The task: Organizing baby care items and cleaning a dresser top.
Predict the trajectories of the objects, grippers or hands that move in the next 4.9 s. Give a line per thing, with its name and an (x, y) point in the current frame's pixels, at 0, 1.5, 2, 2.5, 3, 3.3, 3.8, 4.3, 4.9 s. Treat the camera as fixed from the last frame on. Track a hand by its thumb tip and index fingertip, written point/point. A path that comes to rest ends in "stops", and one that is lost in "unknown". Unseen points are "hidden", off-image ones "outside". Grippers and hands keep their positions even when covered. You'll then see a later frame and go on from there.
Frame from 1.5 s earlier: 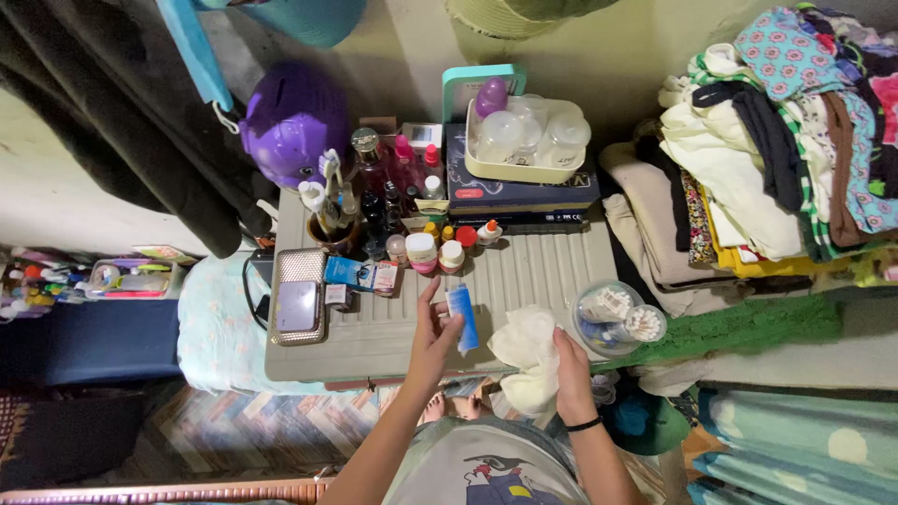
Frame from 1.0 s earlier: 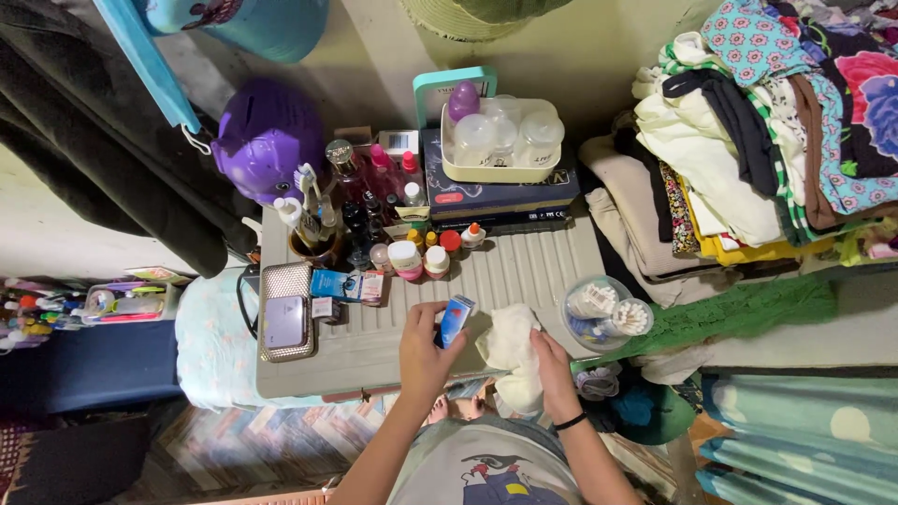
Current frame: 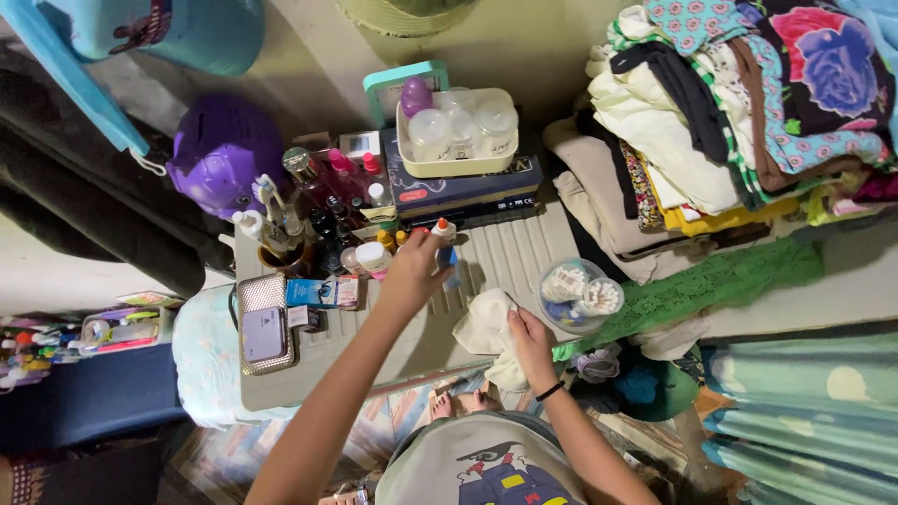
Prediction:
white wiping cloth: (490, 334) (490, 334) (487, 333) (489, 333) (488, 333) (489, 333) (487, 338) (489, 338) (424, 315)
small blue and white box: (448, 262) (473, 229) (469, 227) stops
blue cream tube: (312, 292) (312, 292) (312, 292) (312, 292) (312, 292) (312, 292) (312, 292) (299, 292) (365, 311)
left hand: (449, 271)/(443, 240) (471, 235)/(469, 207) (466, 232)/(469, 208) (463, 236)/(468, 210) (462, 237)/(468, 209) (463, 270)/(465, 237) (314, 329)/(273, 322) (304, 299)/(276, 292) (437, 334)/(444, 320)
right hand: (512, 313)/(505, 323) (511, 317)/(514, 331) (509, 318)/(512, 328) (511, 316)/(516, 328) (510, 316)/(515, 328) (511, 317)/(517, 329) (507, 319)/(506, 319) (510, 318)/(510, 328) (426, 351)/(439, 309)

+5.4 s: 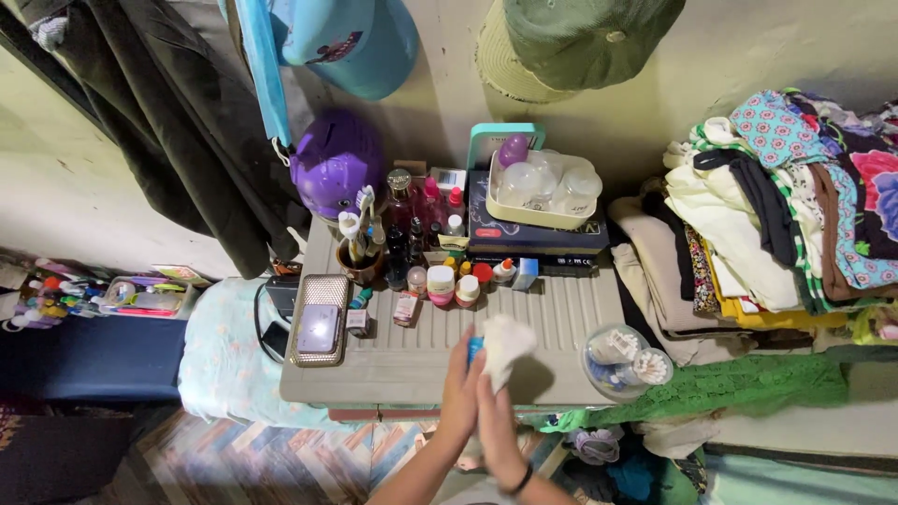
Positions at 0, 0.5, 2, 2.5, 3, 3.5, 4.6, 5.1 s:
white wiping cloth: (505, 348) (501, 344) (492, 411) (506, 368) (500, 348) (487, 329) (566, 353) (538, 353)
blue cream tube: (476, 349) (496, 382) (487, 355) (473, 346) (472, 382) (471, 389) (490, 334) (509, 323)
left hand: (481, 356)/(470, 327) (506, 395)/(479, 332) (512, 350)/(491, 329) (496, 334)/(487, 328) (485, 335)/(501, 322) (489, 355)/(501, 344) (499, 323)/(501, 300) (524, 330)/(524, 304)
right hand: (486, 375)/(481, 353) (498, 359)/(503, 349) (513, 367)/(484, 359) (511, 375)/(497, 363) (511, 385)/(495, 382) (499, 371)/(491, 343) (555, 368)/(527, 355) (521, 371)/(506, 347)

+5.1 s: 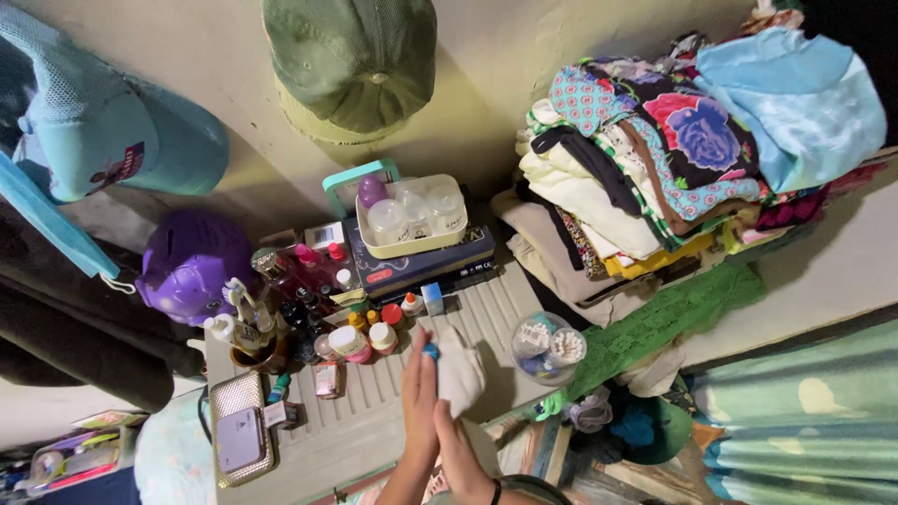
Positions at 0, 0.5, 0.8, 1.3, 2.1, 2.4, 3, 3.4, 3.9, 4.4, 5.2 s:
white wiping cloth: (459, 373) (476, 394) (480, 427) (483, 415) (485, 412) (490, 411) (439, 430) (429, 427) (409, 391) (426, 394) (424, 430)
blue cream tube: (431, 352) (443, 384) (459, 387) (455, 280) (452, 289) stops
gauze bandage box: (279, 414) (279, 414) (279, 414) (279, 414) (279, 414) (279, 414) (273, 424) (316, 425) (399, 437) (423, 440) (379, 420)
left hand: (430, 361)/(426, 334) (451, 377)/(449, 362) (462, 369)/(457, 355) (454, 285)/(454, 267) (444, 284)/(447, 274) (446, 348)/(436, 321) (282, 436)/(248, 416) (293, 437)/(298, 407) (409, 439)/(395, 413) (432, 456)/(417, 423) (349, 418)/(376, 387)
right hand: (445, 399)/(431, 379) (460, 399)/(446, 396) (473, 397)/(466, 390) (492, 396)/(485, 391) (494, 396)/(486, 388) (491, 392)/(483, 385) (437, 409)/(431, 398) (449, 387)/(430, 387) (429, 412)/(410, 412) (437, 398)/(424, 390) (448, 403)/(421, 401)

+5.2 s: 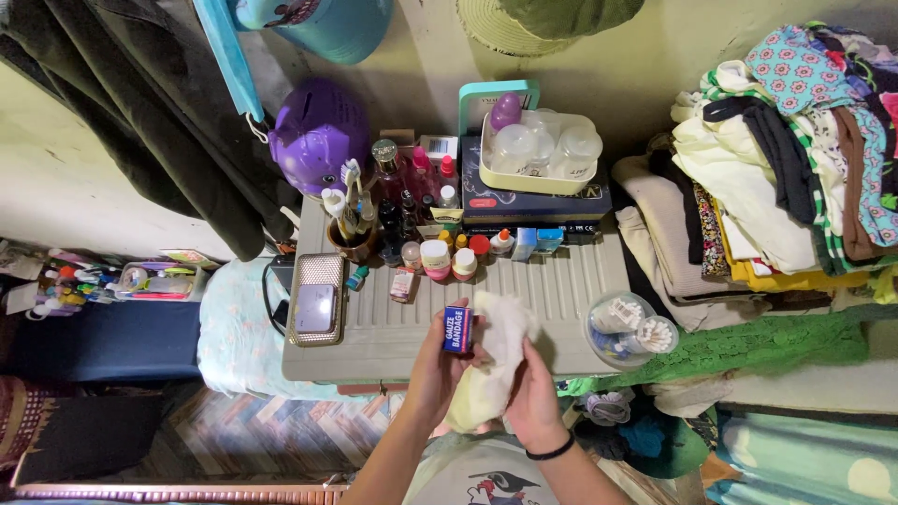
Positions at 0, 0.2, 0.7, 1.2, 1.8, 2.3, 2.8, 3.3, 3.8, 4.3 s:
white wiping cloth: (491, 356) (494, 330) (515, 332) (516, 331) (515, 358) (510, 344) (497, 334) (504, 335) (522, 324) (517, 322)
gauze bandage box: (456, 331) (466, 334) (490, 343) (491, 350) (499, 356) (485, 357) (487, 360) (489, 363) (505, 343) (503, 321)
left hand: (437, 317)/(465, 300) (475, 335)/(487, 322) (500, 356)/(490, 321) (509, 369)/(466, 313) (513, 381)/(480, 321) (494, 372)/(475, 324) (485, 378)/(481, 327) (489, 379)/(484, 333) (507, 374)/(499, 317) (491, 358)/(491, 324)
right hand: (523, 342)/(495, 330) (486, 357)/(493, 326) (517, 339)/(504, 327) (534, 331)/(502, 317) (533, 334)/(494, 330) (533, 343)/(500, 333) (492, 352)/(499, 329) (495, 347)/(497, 330) (526, 338)/(508, 323) (506, 350)/(507, 326)

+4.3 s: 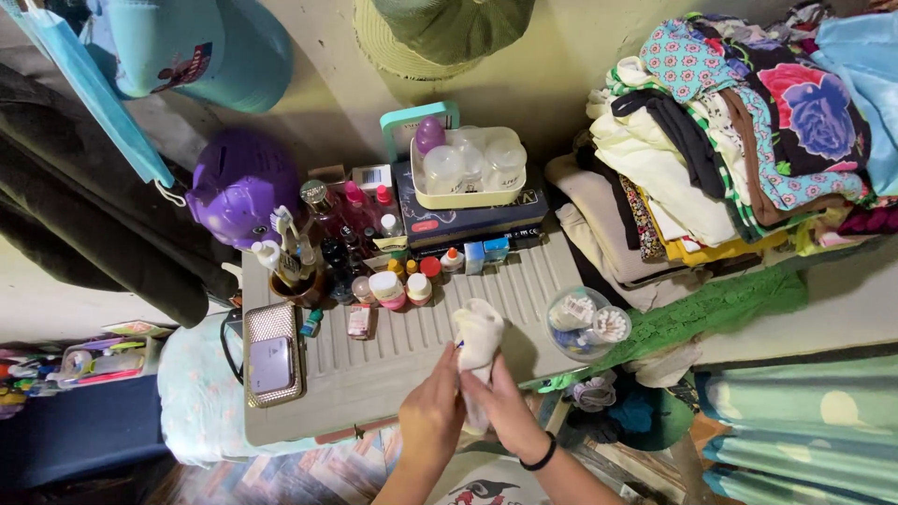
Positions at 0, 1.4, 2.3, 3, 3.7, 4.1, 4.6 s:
white wiping cloth: (478, 341) (512, 340) (506, 360) stops
gauze bandage box: (460, 346) (479, 352) (527, 264) (522, 249) (517, 253) stops
left hand: (458, 385)/(450, 352) (496, 370)/(486, 332) (533, 266)/(540, 243) (537, 261)/(540, 237) (525, 264)/(529, 238) (520, 282)/(521, 247) (377, 342)/(334, 331)
right hand: (473, 372)/(471, 346) (522, 361)/(497, 365) (499, 347)/(513, 346) stops

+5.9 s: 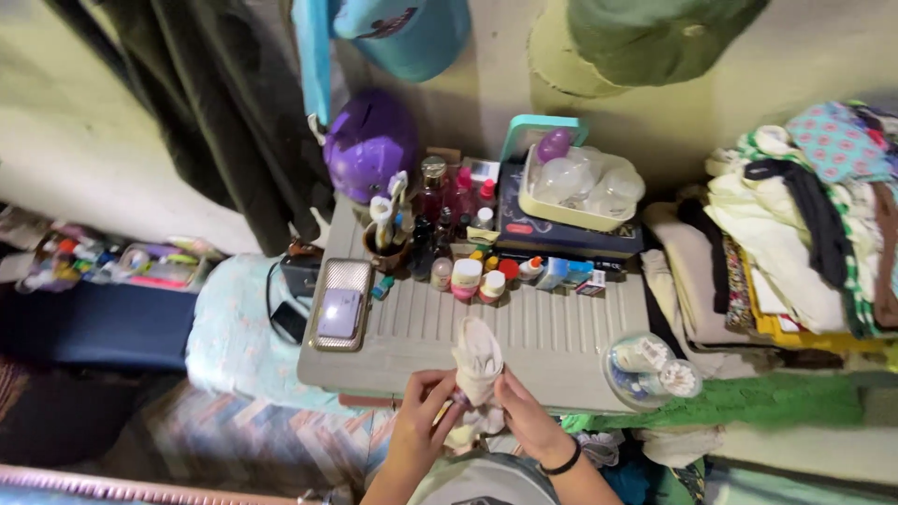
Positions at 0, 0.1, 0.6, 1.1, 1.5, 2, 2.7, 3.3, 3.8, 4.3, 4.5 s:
white wiping cloth: (477, 368) (474, 381) (488, 410) (515, 399) (499, 394) (498, 400) (517, 378) (527, 378) (509, 412) (479, 400) (516, 389)
small pink and white box: (457, 401) (457, 406) (472, 419) (487, 432) hidden hidden (490, 391) (502, 398) (505, 387) (488, 415) (482, 425)
left hand: (458, 407)/(458, 373) (457, 414)/(460, 378) (466, 444)/(474, 410) (482, 443)/(492, 411) (476, 430)/(478, 405) (474, 427)/(481, 403) (493, 408)/(495, 377) (499, 414)/(503, 385) (493, 404)/(488, 354) (464, 365)/(494, 360) (496, 389)/(519, 386)
right hand: (494, 383)/(476, 352) (497, 375)/(470, 360) (477, 429)/(485, 383) (527, 403)/(502, 398) (498, 405)/(489, 387) (485, 426)/(499, 382) (512, 382)/(509, 363) (533, 376)/(515, 370) (548, 382)/(522, 368) (466, 421)/(479, 385) (519, 370)/(550, 338)

